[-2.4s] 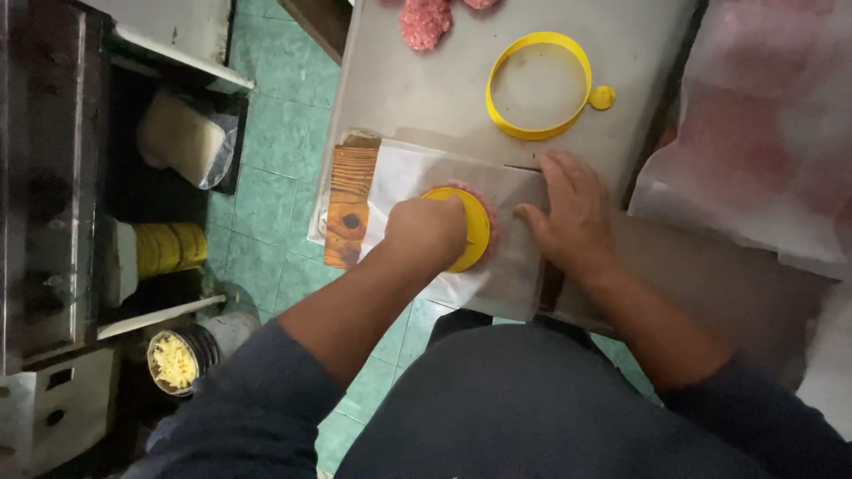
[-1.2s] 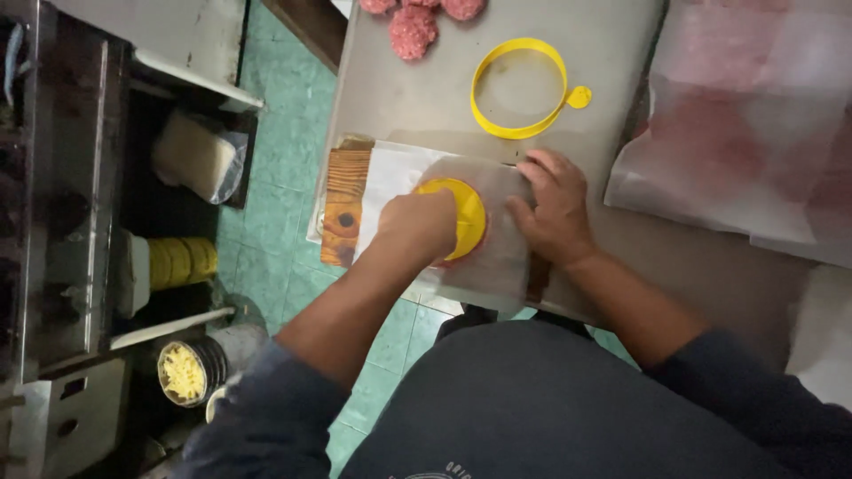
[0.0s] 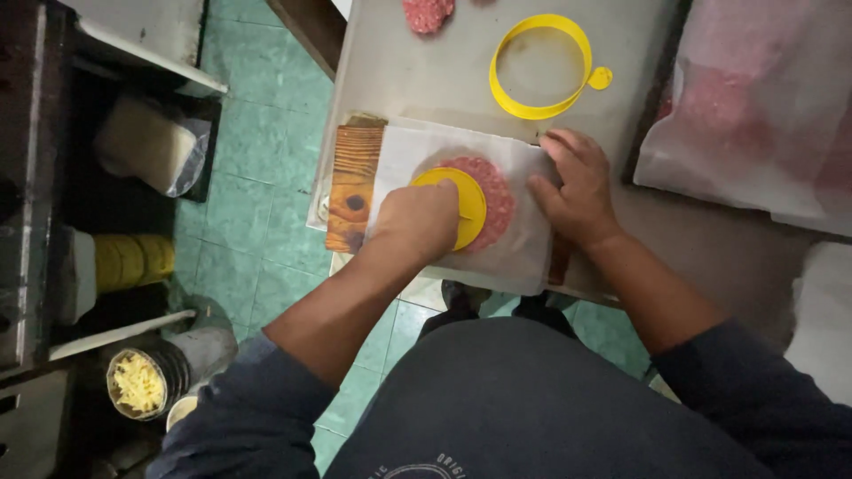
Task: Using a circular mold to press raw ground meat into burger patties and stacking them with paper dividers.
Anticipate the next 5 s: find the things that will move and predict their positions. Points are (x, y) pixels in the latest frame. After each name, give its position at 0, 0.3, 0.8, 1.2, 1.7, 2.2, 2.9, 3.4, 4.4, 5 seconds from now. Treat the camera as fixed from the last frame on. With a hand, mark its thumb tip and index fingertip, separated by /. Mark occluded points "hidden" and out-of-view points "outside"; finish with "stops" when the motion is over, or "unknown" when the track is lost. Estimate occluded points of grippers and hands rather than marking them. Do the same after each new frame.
yellow patty press disc: (447, 209) (471, 207) (430, 238) (318, 287) (444, 191) (530, 87) (541, 56) stops
raw burger patty: (473, 202) (473, 202) (473, 202) (473, 202) (473, 202) (473, 202) (473, 202) (474, 186) (329, 223) (286, 230)
translucent paper sheet: (462, 206) (462, 206) (462, 206) (442, 197) (453, 187) (520, 71) (540, 46) stops
translucent paper sheet: hidden hidden hidden (448, 224) (448, 224) (448, 224) (465, 200) (470, 192) (368, 230) (402, 179)
left hand: (451, 220)/(443, 208) (471, 213)/(467, 204) (427, 243)/(411, 234) (322, 290)/(308, 284) (438, 204)/(422, 182) (534, 90)/(516, 76) (360, 255)/(352, 234) (364, 263)/(357, 241) (291, 190)/(387, 167) (178, 225)/(305, 187)
right hand: (533, 182)/(545, 140) (529, 179)/(538, 138) (521, 165)/(526, 123) (477, 172)/(476, 166) (505, 136)/(508, 127) (560, 116)/(573, 106) (542, 174)/(543, 160) (543, 184)/(557, 169) (361, 225)/(361, 221) (458, 143)/(464, 96)

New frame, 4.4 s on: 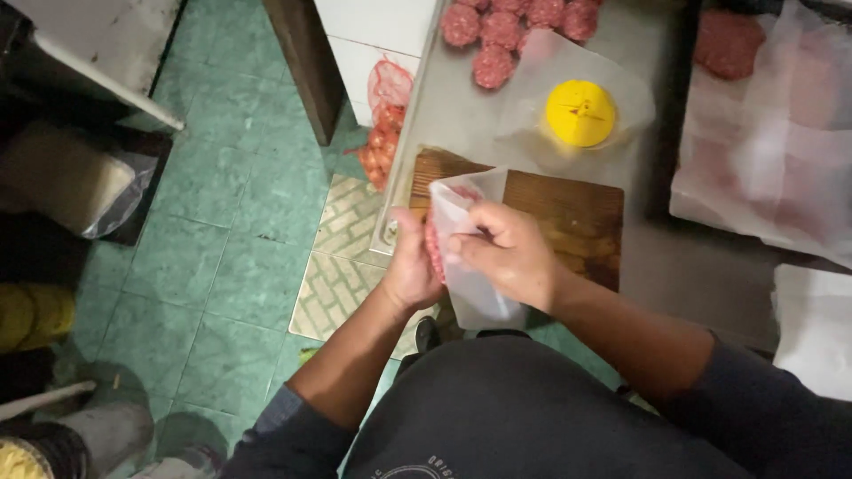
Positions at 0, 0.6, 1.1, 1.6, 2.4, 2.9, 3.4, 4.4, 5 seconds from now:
raw burger patty: (437, 242) (386, 250) (400, 229) (547, 249) (747, 114) (785, 99) (806, 88) stops
translucent paper sheet: (477, 249) (496, 205) (550, 212) (527, 223) stops
ground meat ball: (579, 19) (579, 19) (579, 19) (579, 19) (579, 19) (579, 19) (615, 31) (516, 217) (527, 219)
left hand: (396, 210)/(473, 195) (281, 240)/(392, 211) (309, 221)/(400, 190) (591, 235)/(591, 204) (823, 70)/(815, 70) outside (620, 36)/(603, 13) (528, 224)/(522, 201) (534, 254)/(537, 191)
right hand: (463, 245)/(463, 242) (545, 177)/(545, 139) (617, 209)/(635, 186) (633, 238)/(597, 226) (843, 91)/(829, 91) outside unknown

